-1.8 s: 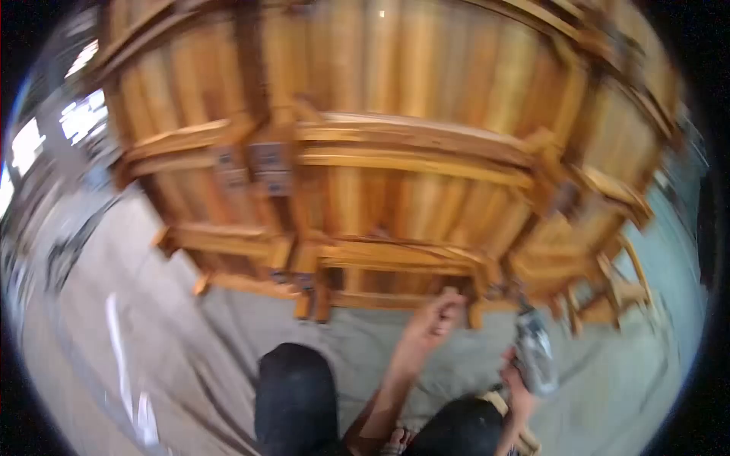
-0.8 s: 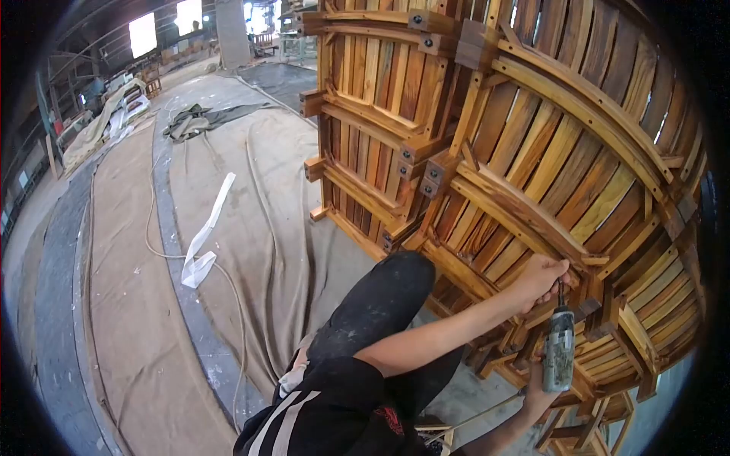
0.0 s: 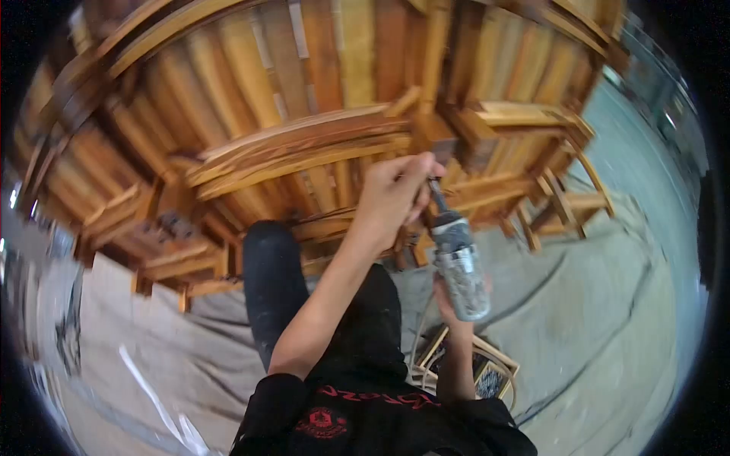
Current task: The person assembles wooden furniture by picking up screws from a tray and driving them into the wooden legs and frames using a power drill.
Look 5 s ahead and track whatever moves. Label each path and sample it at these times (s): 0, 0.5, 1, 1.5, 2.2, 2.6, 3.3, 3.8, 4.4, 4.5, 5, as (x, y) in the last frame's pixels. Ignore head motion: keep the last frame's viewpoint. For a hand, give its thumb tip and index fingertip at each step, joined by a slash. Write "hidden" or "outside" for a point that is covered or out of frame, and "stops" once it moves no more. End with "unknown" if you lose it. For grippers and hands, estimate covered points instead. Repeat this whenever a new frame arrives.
grey power drill: (459, 262) (470, 267) (447, 295) (446, 307) (439, 306) (438, 308) (440, 302) (462, 286) (461, 259) stops
handful of black plastic foot pads: (383, 226) (392, 237) (378, 240) (381, 242) (379, 243) (379, 241) (389, 244) (415, 220) hidden hidden hidden
black foot pad with screw: hidden hidden hidden hidden hidden hidden (406, 232) (420, 208) (435, 181) stops
left hand: (429, 159)/(441, 177) (395, 213)/(411, 215) (381, 218)/(393, 219) (385, 225)/(397, 220) (385, 227)/(397, 220) (382, 219)/(395, 223) (402, 218)/(408, 228) (432, 193)/(438, 206) (432, 182)/(443, 183) stops
right hand: (437, 277)/(446, 264) (438, 274)/(444, 265) (419, 303)/(421, 297) (420, 316)/(421, 309) (417, 320)/(420, 312) (418, 323)/(421, 314) (425, 315)/(426, 307) (444, 297)/(443, 294) (443, 273)/(446, 266) stops

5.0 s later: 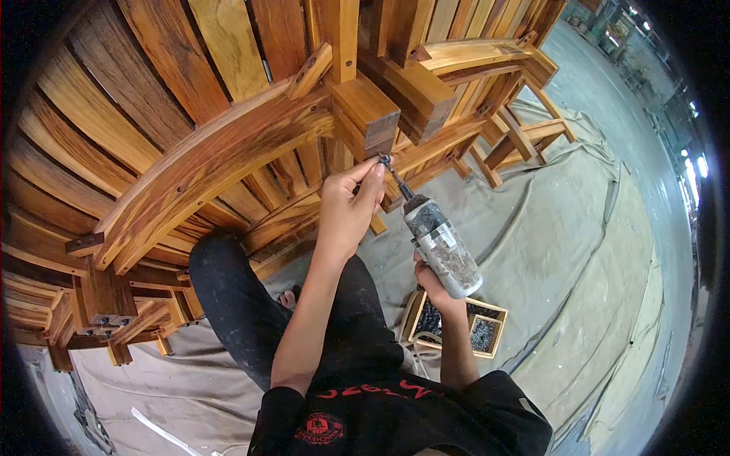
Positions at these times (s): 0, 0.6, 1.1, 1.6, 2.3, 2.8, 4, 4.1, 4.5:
handful of black plastic foot pads: hidden hidden hidden hidden (340, 292) (333, 296) (326, 268) (325, 267) (324, 275)
left hand: (382, 167)/(393, 162) (382, 167)/(392, 161) (381, 166)/(390, 159) (381, 166)/(390, 159) (345, 273)/(358, 267) (339, 273)/(343, 277) (327, 235)/(337, 242) (322, 232)/(335, 238) (319, 246)/(332, 247)
right hand: (418, 269)/(420, 261) (419, 267)/(418, 261) (419, 268)/(418, 262) (423, 266)/(422, 262) (422, 268)/(418, 262) (421, 264)/(420, 256) (421, 263)/(425, 239) stops

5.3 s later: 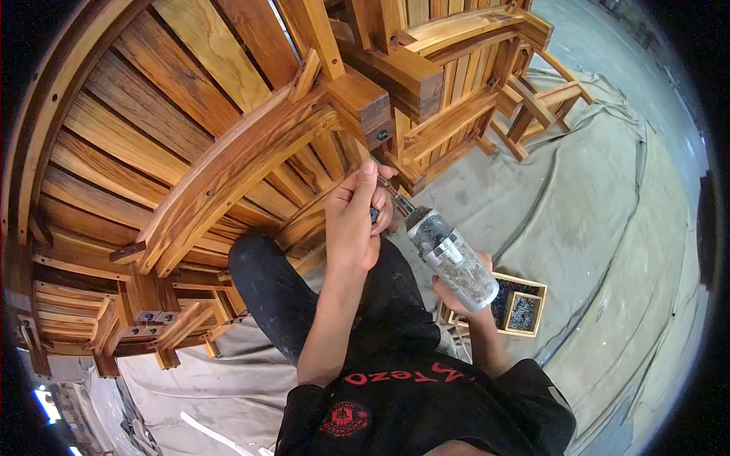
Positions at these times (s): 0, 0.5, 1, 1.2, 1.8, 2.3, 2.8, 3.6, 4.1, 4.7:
grey power drill: (449, 256) (455, 262) (452, 269) (449, 268) (443, 265) (439, 267) (432, 269) (424, 267) (443, 255) (464, 207)
handful of black plastic foot pads: (374, 213) (375, 262) (357, 229) (360, 224) (355, 223) (352, 227) (342, 227) (352, 231) (372, 213) hidden
black foot pad with screw: hidden hidden hidden hidden hidden hidden (349, 205) (359, 210) (369, 176) (385, 121)
left hand: (368, 164)/(388, 177) (367, 233)/(381, 233) (346, 203)/(364, 200) (352, 201)/(368, 194) (351, 199)/(362, 189) (349, 204)/(361, 194) (339, 198)/(359, 200) (346, 198)/(363, 204) (364, 173)/(385, 178) (382, 128)/(400, 120)
right hand: (436, 280)/(438, 258) (437, 279)/(437, 270) (434, 288)/(437, 273) (434, 284)/(433, 276) (430, 285)/(430, 277) (429, 284)/(427, 275) (425, 286)/(426, 279) (418, 291)/(416, 267) (432, 279)/(433, 256) (447, 233)/(447, 220)

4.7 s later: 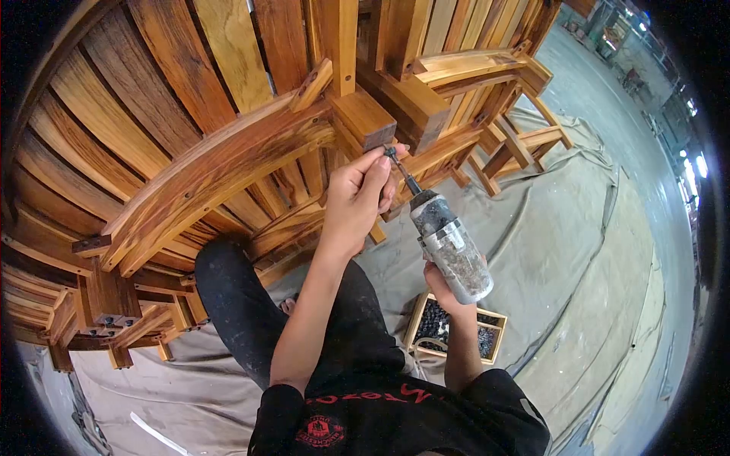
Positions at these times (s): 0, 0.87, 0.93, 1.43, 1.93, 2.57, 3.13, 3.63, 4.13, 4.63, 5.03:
grey power drill: (449, 245) (461, 247) (462, 249) (463, 252) (458, 241) (447, 236) (437, 281) (438, 277) (438, 279) (429, 287) (415, 292)
handful of black plastic foot pads: hidden hidden hidden (341, 305) (327, 305) hidden hidden (354, 259) (338, 320) (330, 242) (319, 233)
left hand: (388, 159)/(404, 153) (370, 180)/(386, 172) (360, 206)/(377, 202) (342, 286)/(353, 287) (329, 281)/(340, 287) (335, 231)/(351, 244) (354, 171)/(370, 197) (356, 193)/(382, 201) (334, 299)/(343, 300) (324, 214)/(341, 213) (317, 196)/(335, 207)
right hand: (429, 268)/(432, 256) (436, 264)/(435, 256) (436, 266)/(435, 257) (435, 267)/(436, 256) (440, 258)/(439, 251) (432, 266)/(434, 251) (421, 301)/(419, 295) (415, 297)/(418, 288) (413, 298)/(415, 287) (406, 306)/(411, 295) (401, 314)/(403, 293)

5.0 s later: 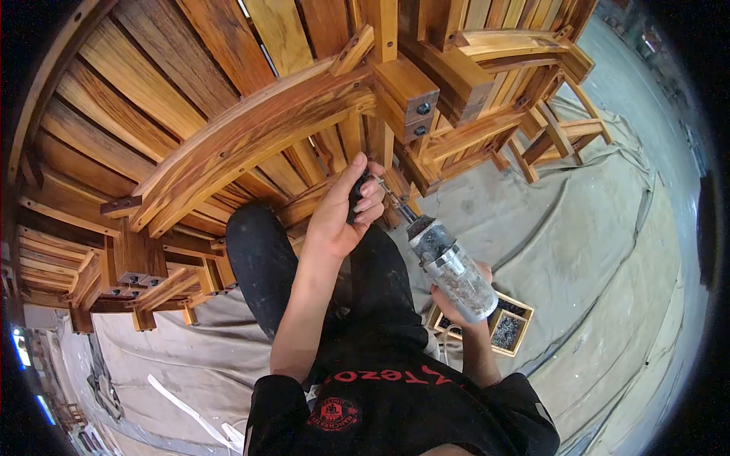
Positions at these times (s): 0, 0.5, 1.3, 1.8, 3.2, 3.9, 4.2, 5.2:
grey power drill: (449, 267) (450, 260) (646, 86) hidden hidden hidden hidden (511, 179)
handful of black plastic foot pads: (357, 196) (379, 138) outside hidden hidden hidden hidden (387, 316)
left hand: (356, 158)/(375, 170) (373, 154)/(385, 173) unknown
right hand: (433, 289)/(437, 267) (435, 287)/(437, 259) (599, 125)/(616, 91) (646, 117)/(648, 54) unknown

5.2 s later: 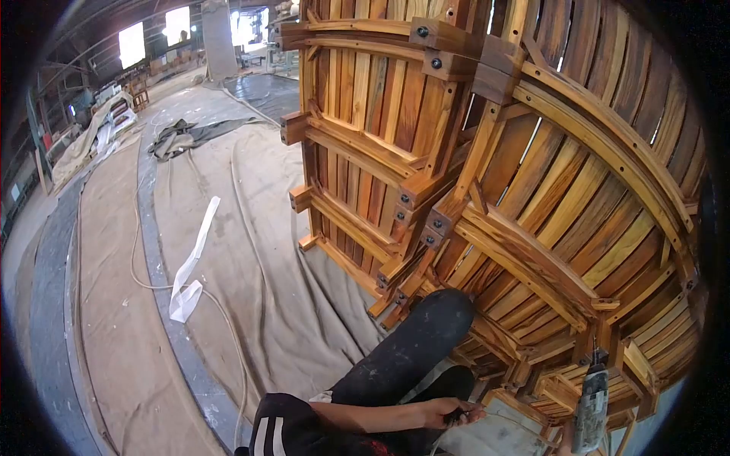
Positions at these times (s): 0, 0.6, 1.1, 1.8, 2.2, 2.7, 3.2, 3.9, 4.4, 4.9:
grey power drill: (592, 405) (590, 378) (610, 335) hidden hidden hidden hidden hidden hidden hidden
handful of black plastic foot pads: (455, 417) (450, 412) (530, 400) hidden hidden hidden hidden hidden hidden hidden
left hand: (473, 406)/(482, 411) (468, 396)/(474, 403) (513, 400)/(515, 411) unknown
right hand: (587, 407)/(601, 397) (584, 392)/(600, 380) (590, 345)/(601, 331) unknown

